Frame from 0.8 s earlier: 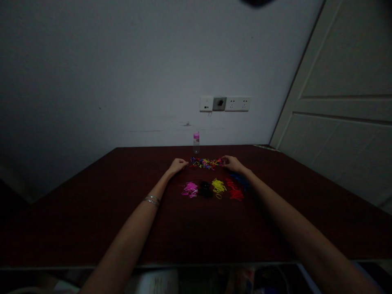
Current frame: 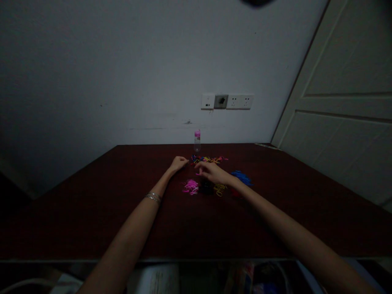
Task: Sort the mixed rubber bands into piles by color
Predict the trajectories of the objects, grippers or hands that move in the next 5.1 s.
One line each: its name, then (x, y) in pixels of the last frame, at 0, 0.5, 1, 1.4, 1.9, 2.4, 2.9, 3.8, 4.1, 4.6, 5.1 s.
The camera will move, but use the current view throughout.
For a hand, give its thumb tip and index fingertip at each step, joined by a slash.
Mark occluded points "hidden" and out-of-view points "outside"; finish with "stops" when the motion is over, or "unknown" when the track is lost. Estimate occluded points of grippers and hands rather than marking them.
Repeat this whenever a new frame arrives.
red rubber band: hidden hidden hidden (191, 161) (195, 159) (230, 174) (230, 179) hidden hidden hidden hidden
left hand: (189, 161)/(187, 165) (190, 162)/(188, 165) (191, 165)/(191, 165) (191, 164)/(190, 164) (195, 159)/(194, 160) (228, 173)/(228, 174) (228, 177)/(228, 179) (199, 157)/(198, 162) (185, 154)/(186, 159) stops
right hand: (202, 173)/(195, 170) (205, 175)/(198, 170) (244, 164)/(240, 159) (248, 167)/(244, 162) (247, 167)/(244, 163) (247, 167)/(243, 163) (247, 167)/(243, 163) (247, 167)/(243, 164) (247, 168)/(243, 165) (235, 161)/(231, 159) (227, 160)/(227, 160)

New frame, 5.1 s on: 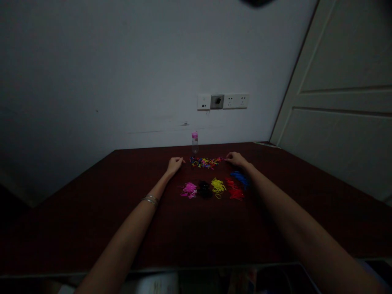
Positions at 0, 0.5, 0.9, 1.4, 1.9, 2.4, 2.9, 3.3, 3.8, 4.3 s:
pink rubber band: (225, 159) (226, 159) (212, 163) (191, 183) hidden hidden hidden hidden hidden hidden
black rubber band: hidden hidden hidden hidden hidden hidden (194, 167) (192, 168) (202, 175) (203, 179)
left hand: (183, 158)/(185, 163) (183, 158)/(184, 163) (183, 158)/(185, 163) (184, 159)/(185, 164) (192, 166)/(191, 166) (190, 168)/(191, 168) (193, 168)/(192, 168) (190, 167)/(191, 168) (199, 174)/(200, 175) (201, 176)/(202, 178)
right hand: (226, 160)/(226, 160) (229, 160)/(228, 161) (215, 162)/(215, 164) (195, 181)/(192, 181) (228, 160)/(225, 160) (235, 164)/(232, 164) (236, 165)/(232, 164) (236, 165)/(232, 164) (236, 165)/(232, 164) (226, 166)/(223, 165)

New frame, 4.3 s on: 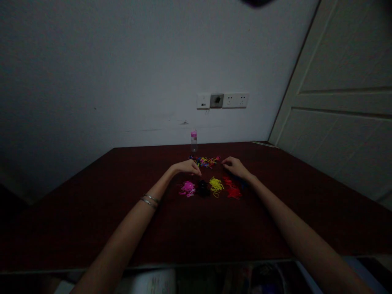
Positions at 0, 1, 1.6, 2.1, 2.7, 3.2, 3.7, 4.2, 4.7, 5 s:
pink rubber band: hidden (212, 168) (191, 184) hidden hidden hidden hidden hidden hidden hidden
yellow rubber band: hidden hidden hidden hidden hidden (191, 165) (191, 166) (213, 177) hidden hidden
left hand: (200, 175)/(200, 177) (187, 158)/(187, 163) (188, 161)/(188, 164) (187, 163)/(188, 164) (190, 167)/(190, 166) (191, 166)/(190, 166) (190, 166)/(191, 166) (212, 178)/(212, 179) (190, 157)/(189, 162) (172, 152)/(175, 156)
right hand: (225, 165)/(222, 164) (211, 168)/(213, 169) (192, 185)/(192, 184) (223, 161)/(221, 161) (233, 162)/(230, 161) (233, 164)/(230, 163) (234, 165)/(230, 163) (233, 165)/(229, 164) (233, 165)/(229, 164) (231, 163)/(227, 161)

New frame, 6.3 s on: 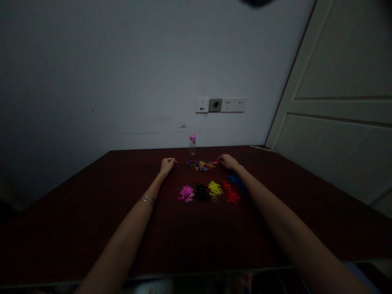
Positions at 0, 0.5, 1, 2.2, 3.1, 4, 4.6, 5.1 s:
pink rubber band: (217, 161) (221, 161) (223, 161) (200, 175) hidden hidden hidden hidden
red rubber band: hidden hidden hidden hidden hidden (194, 168) (220, 175) (227, 181)
left hand: (175, 158)/(176, 163) (175, 159)/(176, 163) (176, 159)/(177, 164) (176, 160)/(178, 165) (181, 161)/(182, 165) (192, 169)/(192, 170) (218, 175)/(219, 176) (225, 180)/(224, 181)
right hand: (221, 161)/(218, 161) (224, 160)/(221, 161) (226, 159)/(223, 159) (201, 173)/(200, 175) (223, 159)/(219, 158) (237, 166)/(233, 165) stops

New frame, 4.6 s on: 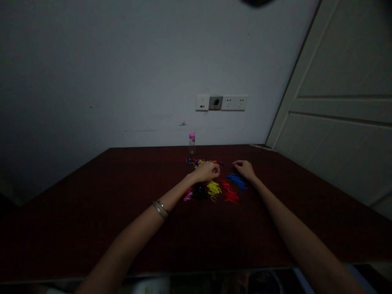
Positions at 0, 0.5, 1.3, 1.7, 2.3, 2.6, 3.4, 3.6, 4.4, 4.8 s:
red rubber band: (219, 174) (226, 180) hidden hidden hidden hidden hidden hidden hidden hidden
black rubber band: hidden hidden (223, 163) (220, 163) (214, 158) (200, 182) hidden hidden hidden hidden
left hand: (217, 174)/(218, 175) (224, 179)/(223, 180) (182, 158)/(181, 163) (182, 158)/(181, 164) (182, 158)/(181, 164) (181, 159)/(181, 164) (191, 166)/(190, 166) (197, 168)/(196, 167) (193, 167)/(194, 167) (196, 164)/(197, 163)
right hand: (235, 165)/(232, 165) (235, 165)/(232, 165) (225, 166)/(222, 161) (224, 165)/(220, 162) (219, 161)/(214, 158) (207, 181)/(199, 181) (223, 165)/(219, 164) (229, 164)/(227, 163) stops

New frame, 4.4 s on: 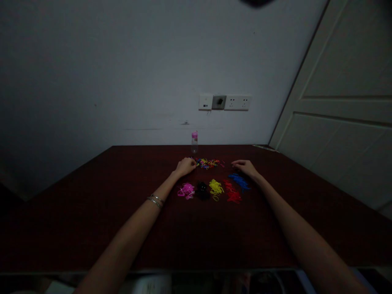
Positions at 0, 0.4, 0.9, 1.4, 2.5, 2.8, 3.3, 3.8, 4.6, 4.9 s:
black rubber band: (198, 164) (200, 162) (207, 163) (207, 164) (204, 177) hidden hidden hidden hidden hidden
yellow rubber band: hidden hidden (210, 162) (211, 163) (216, 164) (217, 180) hidden hidden hidden hidden
left hand: (196, 166)/(196, 166) (198, 163)/(199, 163) (207, 164)/(208, 164) (207, 164)/(208, 164) (203, 175)/(204, 176) (195, 170)/(195, 171) (191, 165)/(192, 165) (197, 166)/(196, 164) (195, 163)/(195, 163) (194, 161)/(194, 161)
right hand: (234, 166)/(231, 165) (234, 166)/(231, 165) (210, 169)/(208, 168) (211, 166)/(209, 167) (219, 167)/(218, 169) (221, 180)/(218, 181) (226, 171)/(223, 173) (236, 163)/(234, 164) (239, 164)/(238, 164) (239, 164)/(238, 165)

